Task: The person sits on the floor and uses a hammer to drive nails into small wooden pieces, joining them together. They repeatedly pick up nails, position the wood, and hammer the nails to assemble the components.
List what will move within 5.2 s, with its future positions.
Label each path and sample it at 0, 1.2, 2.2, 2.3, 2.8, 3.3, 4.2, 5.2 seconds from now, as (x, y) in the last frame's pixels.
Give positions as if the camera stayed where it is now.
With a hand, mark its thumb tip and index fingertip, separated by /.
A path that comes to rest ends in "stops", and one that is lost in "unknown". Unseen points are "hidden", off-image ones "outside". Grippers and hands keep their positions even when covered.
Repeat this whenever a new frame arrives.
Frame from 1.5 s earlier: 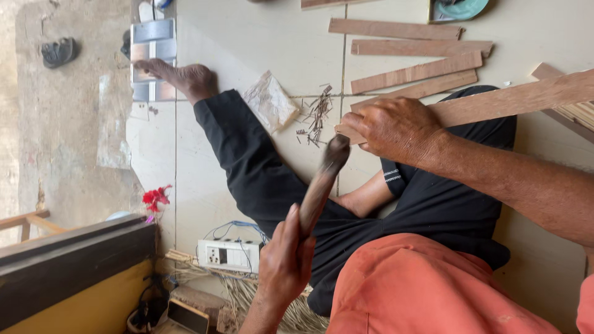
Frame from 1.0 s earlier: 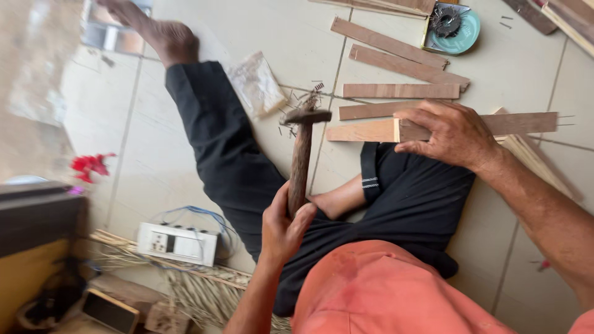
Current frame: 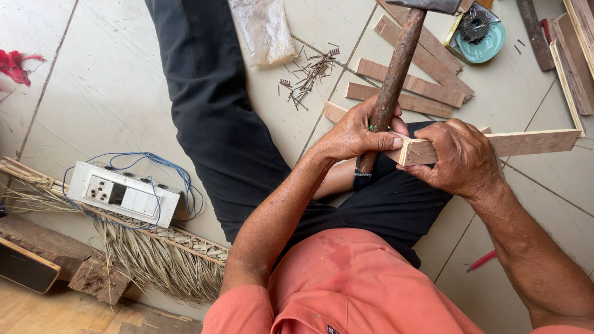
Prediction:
hammer with wooden handle: (396, 74) (308, 145) (310, 146) (299, 165) (318, 141) (308, 157) (322, 144) (335, 156)
L-shaped frame of joined plywood strips: (492, 145) (481, 137) (484, 134) (484, 135) (486, 136) (486, 142) (488, 148) (494, 155)
left hand: (399, 144)/(400, 115) (285, 191)/(278, 141) (290, 195)/(283, 147) (299, 207)/(287, 157) (284, 196)/(277, 146) (295, 207)/(289, 159) (292, 196)/(291, 150) (303, 196)/(306, 154)
right hand: (399, 168)/(423, 136) (347, 133)/(362, 101) (346, 131)/(365, 104) (347, 132)/(365, 104) (347, 131)/(367, 107) (352, 137)/(367, 104) (356, 143)/(373, 115) (360, 146)/(378, 114)

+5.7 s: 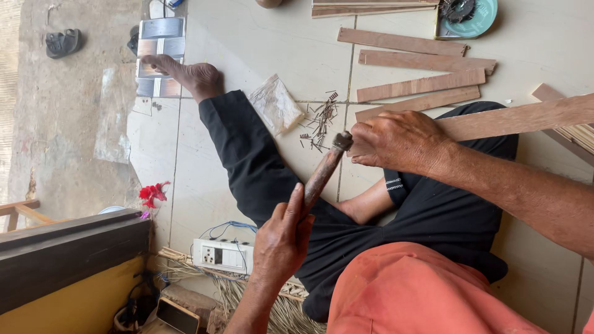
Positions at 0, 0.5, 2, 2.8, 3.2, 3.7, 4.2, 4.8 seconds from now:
hammer with wooden handle: (320, 176) (340, 203) (349, 200) stops
L-shaped frame of joined plywood strips: (497, 122) (465, 68) (541, 64) (416, 69) (382, 80) (375, 103) (371, 100) (340, 98)
short plywood strip: (420, 103) (420, 103) (391, 125) (352, 135) (354, 124) (350, 136) (350, 137) (391, 100)
left hand: (311, 218)/(296, 183) (348, 211)/(350, 208) (348, 151)/(339, 125) (352, 142)/(341, 121) (352, 126)/(332, 98) (350, 138)/(328, 105) (348, 137)/(328, 105) (406, 110)/(374, 65)
right hand: (360, 165)/(366, 136) (448, 74)/(445, 57) outside (473, 63)/(496, 43) (465, 70)/(460, 57) (452, 85)/(445, 68) (460, 98)/(475, 40) (435, 94)/(435, 66)

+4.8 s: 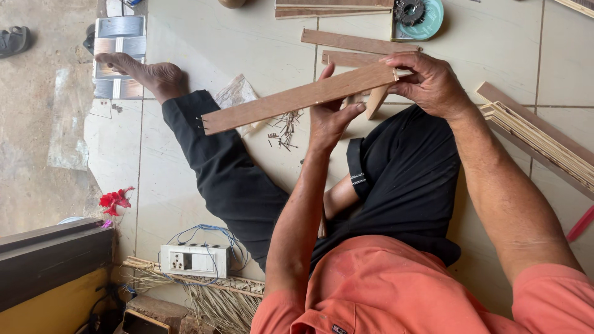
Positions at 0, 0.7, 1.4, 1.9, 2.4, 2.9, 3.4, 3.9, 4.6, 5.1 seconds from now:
L-shaped frame of joined plywood strips: (302, 96) (304, 89) (347, 90) (408, 82) (420, 79) (396, 68) (401, 81) (403, 78) (405, 87) (405, 89)
short plywood strip: (351, 98) (377, 111) (345, 115) (306, 134) (306, 132) (305, 124) (304, 122) (321, 120) stops
left hand: (364, 107)/(333, 65) (394, 95)/(369, 48) (339, 115)/(324, 89) (313, 140)/(290, 101) (318, 138)/(295, 105) (319, 133)/(301, 105) (320, 127)/(294, 97) (330, 132)/(316, 105) stops
right hand: (389, 92)/(387, 65) (400, 90)/(399, 66) (434, 72)/(435, 53) (492, 61)/(501, 38) (506, 59)/(514, 35) (358, 128)/(342, 85) (326, 133)/(313, 99) (340, 134)/(324, 97) stops

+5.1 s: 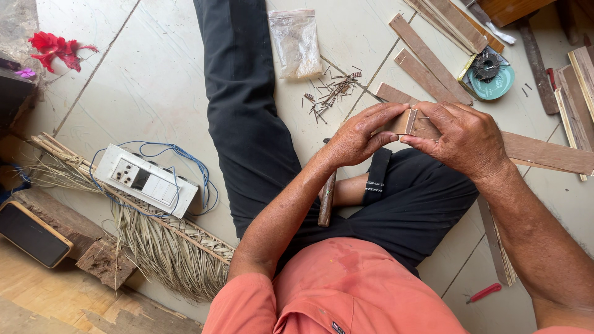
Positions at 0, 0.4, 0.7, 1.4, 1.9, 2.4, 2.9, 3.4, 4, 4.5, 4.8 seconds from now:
L-shaped frame of joined plywood strips: (509, 147) (509, 142) (511, 136) (512, 133) (511, 132) (512, 130) (508, 132) (506, 138) stops
short plywood strip: (398, 123) (399, 122) (399, 117) (400, 114) (395, 110) (396, 106) (380, 125) (374, 127) (372, 130) (368, 130) (365, 130)
left hand: (396, 137)/(405, 104) (397, 136)/(406, 103) (398, 133)/(405, 97) (401, 129)/(407, 97) (401, 122)/(410, 100) (403, 116)/(411, 97) (400, 111)/(411, 102) (399, 114)/(405, 110) (396, 122)/(406, 110) stops
right hand: (403, 143)/(421, 105) (404, 142)/(421, 104) (404, 137)/(420, 100) (406, 135)/(421, 98) (404, 134)/(418, 97) (403, 129)/(418, 93) (400, 135)/(414, 100) (395, 140)/(411, 103) stops

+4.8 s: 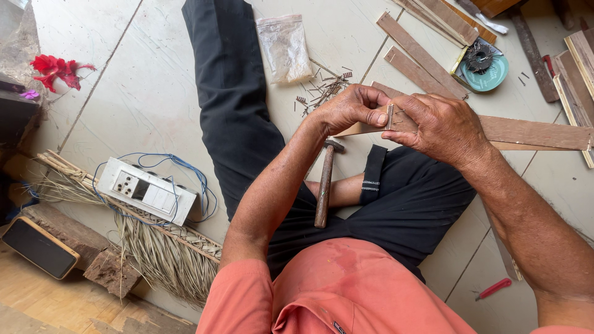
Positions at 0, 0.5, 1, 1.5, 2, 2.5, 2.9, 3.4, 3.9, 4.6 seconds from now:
hammer with wooden handle: (326, 183) (326, 183) (326, 183) (307, 182) (363, 165) (379, 167) (393, 165) (373, 167) (397, 170) (387, 157)
L-shaped frame of joined plywood strips: (493, 129) (492, 132) (482, 123) (488, 127) (498, 129) (489, 129) stops
left hand: (384, 120)/(393, 109) (384, 124)/(392, 114) (340, 132)/(329, 119) (313, 186)/(299, 152) (331, 216)/(324, 175) (343, 216)/(337, 178) (340, 225)/(330, 182) (333, 234)/(326, 192) (353, 235)/(347, 176) (342, 225)/(351, 173)
right hand: (384, 139)/(396, 101) (383, 141)/(398, 105) (367, 134)/(383, 99) (368, 136)/(381, 101) (359, 139)/(374, 104) (355, 136)/(373, 109) (356, 137)/(370, 108) (357, 140)/(373, 112) (356, 139)/(370, 107) (359, 140)/(372, 108)

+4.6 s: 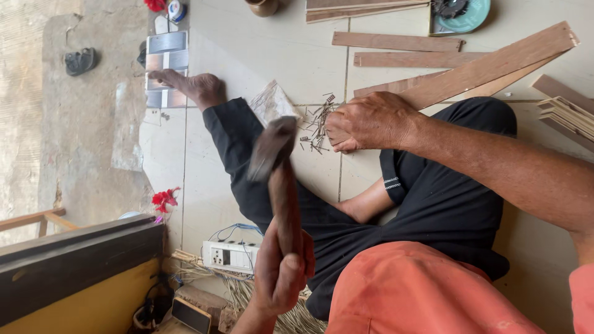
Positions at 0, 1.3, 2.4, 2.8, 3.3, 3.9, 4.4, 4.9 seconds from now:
hammer with wooden handle: (282, 190) (300, 178) (300, 183) (280, 185) (281, 199) (275, 191) (301, 182) (283, 190)
L-shaped frame of joined plywood strips: (457, 80) (457, 80) (448, 81) (448, 83) (445, 82) stops
left hand: (297, 248)/(303, 200) (303, 233)/(308, 201) (301, 232)/(306, 203) (292, 237)/(298, 211) (298, 236)/(300, 210) (289, 233)/(293, 201) (299, 232)/(302, 202) (294, 226)/(294, 195)

